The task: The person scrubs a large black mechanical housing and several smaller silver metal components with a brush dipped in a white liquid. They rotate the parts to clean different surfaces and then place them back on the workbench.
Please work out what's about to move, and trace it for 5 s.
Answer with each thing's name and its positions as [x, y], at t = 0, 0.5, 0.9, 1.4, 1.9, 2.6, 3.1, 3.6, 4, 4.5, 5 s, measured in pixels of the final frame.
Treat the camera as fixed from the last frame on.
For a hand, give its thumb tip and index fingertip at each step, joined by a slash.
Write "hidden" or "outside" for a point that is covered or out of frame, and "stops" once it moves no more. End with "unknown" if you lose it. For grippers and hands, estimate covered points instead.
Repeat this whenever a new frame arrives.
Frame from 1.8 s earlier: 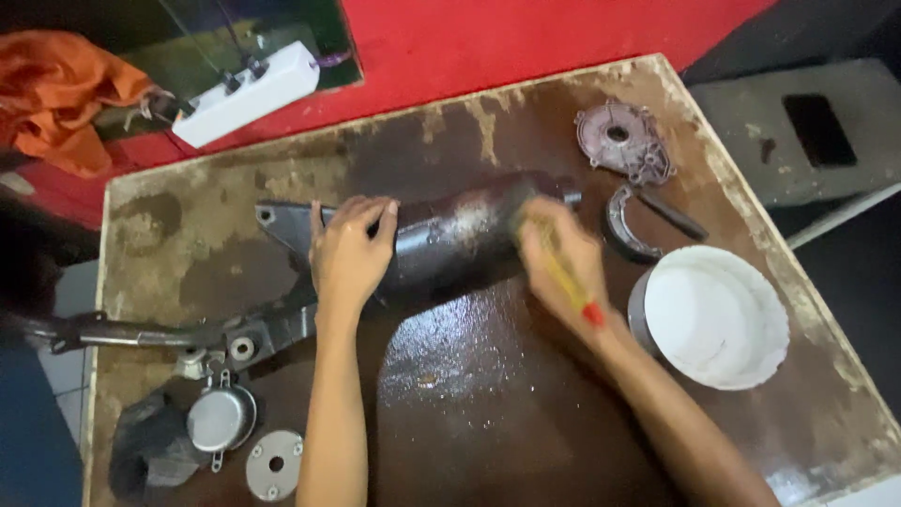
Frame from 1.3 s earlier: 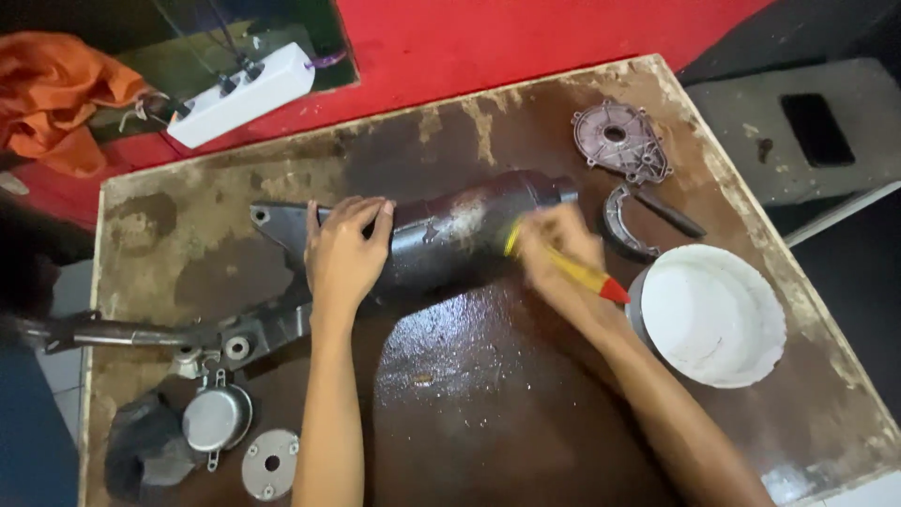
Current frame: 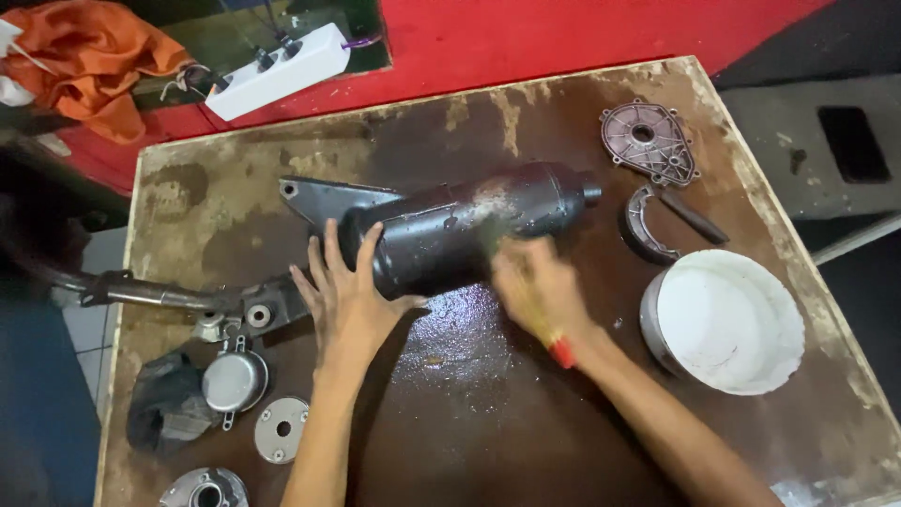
yellow paintbrush with red tip: [528, 296] [506, 262] [465, 280] [687, 299] [762, 352] [605, 355] [529, 328] [539, 327] [549, 300] [557, 302] [557, 311]
large black exhaust muffler: [420, 239] [403, 235] [390, 226] [392, 218] stops
curved metal brake shoe: [636, 225] [636, 225] [636, 225] hidden hidden [503, 270] [458, 282] [463, 288] [464, 293] [467, 298] [466, 302]
left hand: [425, 290]/[371, 224] [408, 283]/[375, 221] [402, 275]/[366, 207] [522, 267]/[518, 237] [635, 221]/[605, 180] [509, 257]/[510, 234] [447, 259]/[472, 260] [451, 261]/[476, 263] [453, 262]/[475, 260] [462, 269]/[475, 258] [463, 270]/[477, 260]
right hand: [515, 248]/[526, 239] [467, 239]/[476, 228] [437, 239]/[446, 221] [631, 260]/[643, 249] [717, 326]/[727, 322] [569, 326]/[571, 315] [505, 289]/[508, 283] [509, 290]/[511, 290] [518, 285]/[517, 284] [518, 295]/[518, 293] [511, 304]/[516, 302]

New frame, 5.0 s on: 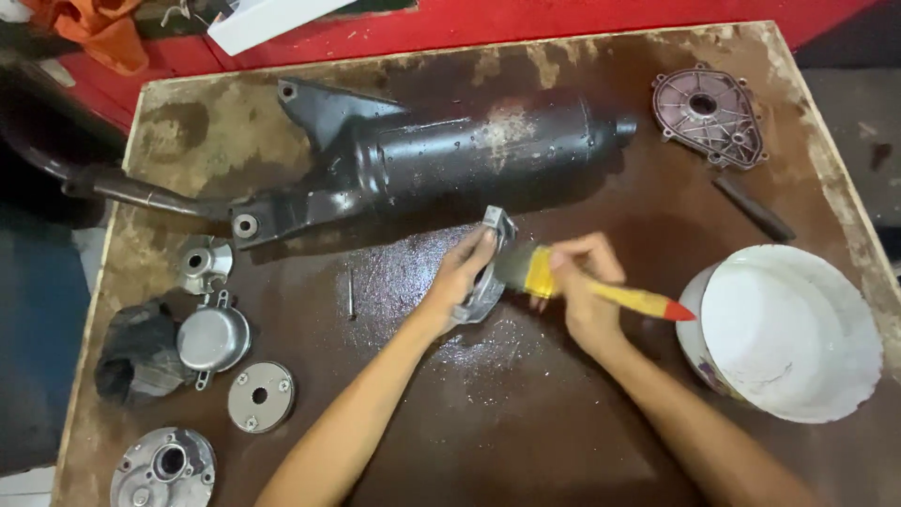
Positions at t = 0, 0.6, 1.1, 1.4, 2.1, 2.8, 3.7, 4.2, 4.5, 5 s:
yellow paintbrush with red tip: [588, 286] [590, 281] [590, 280] [585, 291] [575, 301] [574, 293] [578, 303] [571, 301] [570, 299] [559, 307]
left hand: [491, 234]/[506, 228] [491, 236]/[501, 223] [489, 233]/[501, 224] [491, 233]/[500, 221] [487, 230]/[502, 222] [485, 227]/[499, 230] [486, 232]/[490, 223] [493, 231]/[499, 238] [479, 221]/[484, 241] [467, 231]/[481, 236]
right hand: [539, 273]/[544, 273] [557, 259]/[559, 258] [547, 263]/[550, 264] [554, 265]/[556, 264] [537, 281]/[541, 278] [547, 264]/[547, 259] [537, 280]/[543, 275] [538, 272]/[544, 265] [537, 272]/[540, 265] [536, 267]/[540, 259]

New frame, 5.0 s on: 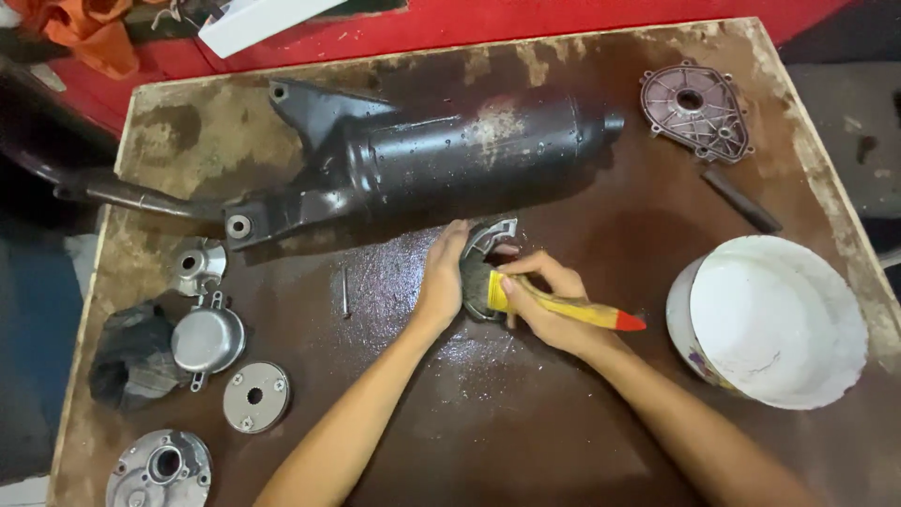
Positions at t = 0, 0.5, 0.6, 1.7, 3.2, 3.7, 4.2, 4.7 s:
yellow paintbrush with red tip: [552, 303] [554, 297] [555, 292] [555, 287] [560, 281] [386, 344] [446, 329] [856, 287]
curved metal brake shoe: [472, 265] [469, 265] [468, 264] [469, 264] [560, 199] [590, 204] [628, 210] [628, 210]
round silver disc with center hole: [255, 396] [255, 396] [255, 396] [255, 396] [255, 396] [319, 331] [367, 322] [521, 277]
left hand: [460, 229]/[474, 234] [457, 229]/[475, 234] [454, 226]/[468, 225] [455, 217]/[478, 223] [557, 255]/[541, 200] [311, 390]/[261, 365] [346, 356]/[326, 331] [519, 254]/[571, 256]
right hand: [528, 263]/[532, 256] [531, 263]/[533, 253] [513, 275]/[514, 267] [514, 269]/[516, 261] [548, 259]/[541, 254] [336, 341]/[339, 333] [388, 318]/[390, 312] [796, 273]/[809, 266]

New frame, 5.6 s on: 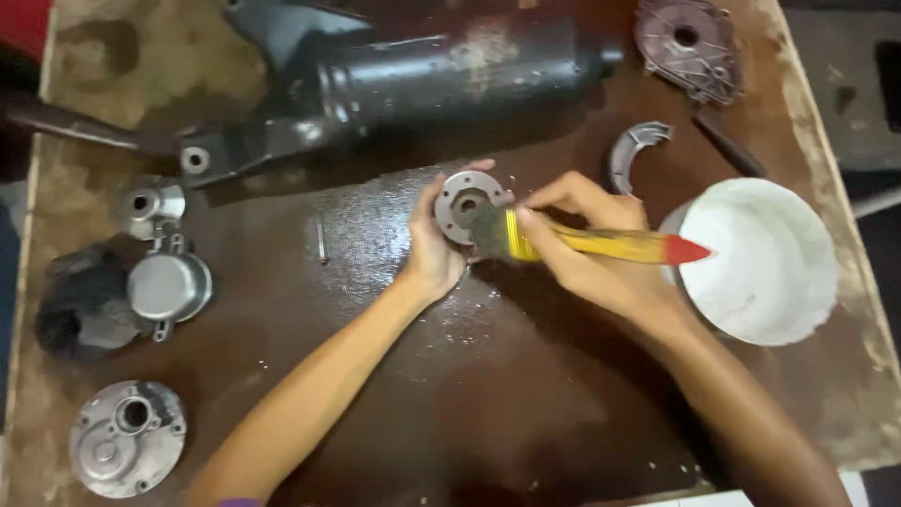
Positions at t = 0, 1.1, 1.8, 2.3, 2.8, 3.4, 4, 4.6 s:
yellow paintbrush with red tip: [580, 241] [538, 205] [572, 219] [555, 244] [553, 255] [565, 228] [558, 246] [560, 233]
left hand: [434, 174]/[489, 167] [418, 160]/[474, 157] [411, 163]/[466, 156] [416, 168]/[471, 160] [408, 168]/[458, 147] [408, 162]/[457, 153] [393, 161]/[449, 148] [402, 168]/[454, 148]
right hand: [544, 205]/[556, 199] [487, 187]/[493, 183] [520, 202]/[528, 199] [527, 215]/[536, 215] [524, 214]/[534, 211] [529, 209]/[538, 207] [526, 211]/[536, 209] [531, 207]/[540, 201]

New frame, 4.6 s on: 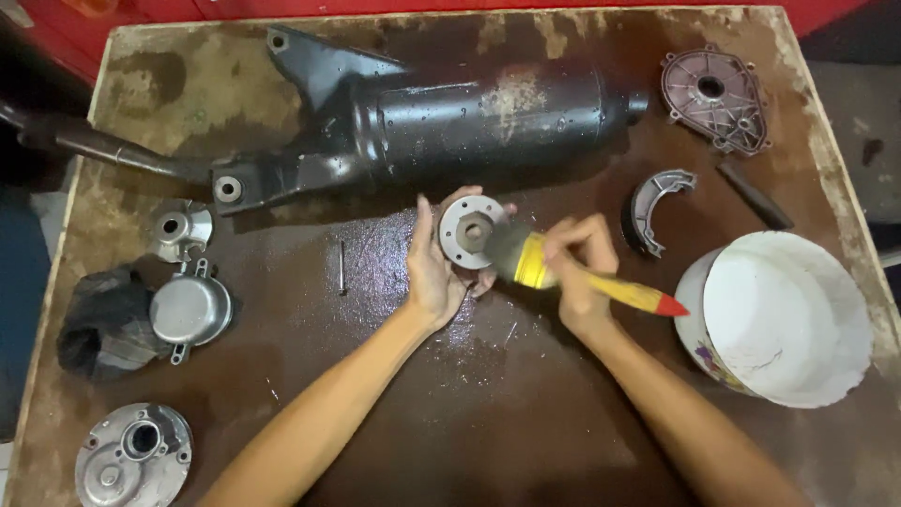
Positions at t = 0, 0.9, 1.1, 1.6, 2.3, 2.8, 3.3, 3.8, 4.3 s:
yellow paintbrush with red tip: [584, 277] [593, 266] [593, 270] [590, 261] [598, 262] [597, 262] [597, 272] [587, 265] [592, 273]

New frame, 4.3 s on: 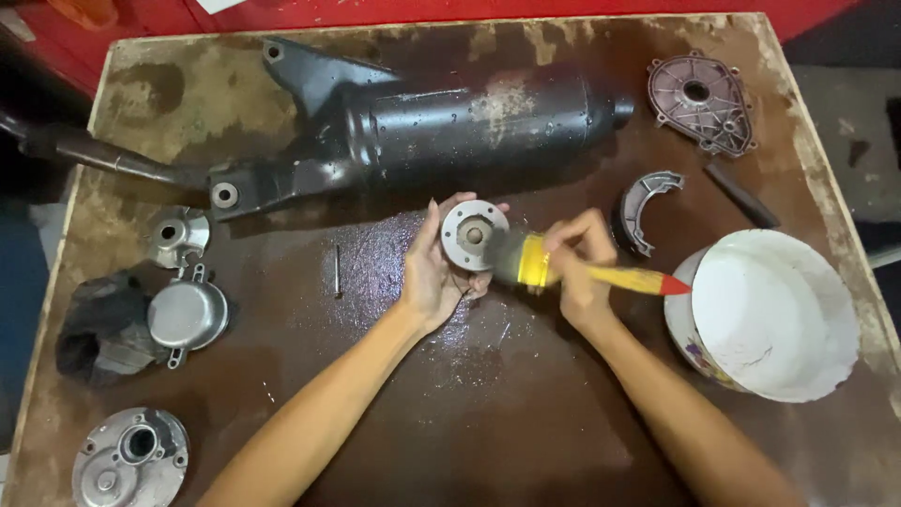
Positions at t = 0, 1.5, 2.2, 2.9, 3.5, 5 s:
yellow paintbrush with red tip: [586, 272] [581, 275] [585, 272] [578, 273] [578, 260] [558, 273]
left hand: [429, 200]/[479, 196] [424, 200]/[476, 199] [428, 203]/[482, 201] [434, 207]/[478, 207] [455, 218]/[493, 193] [452, 211]/[487, 195]
right hand: [562, 243]/[568, 239] [555, 244]/[566, 244] [555, 240]/[562, 239] [556, 241]/[563, 238] [544, 234]/[552, 231] [534, 239]/[540, 237]

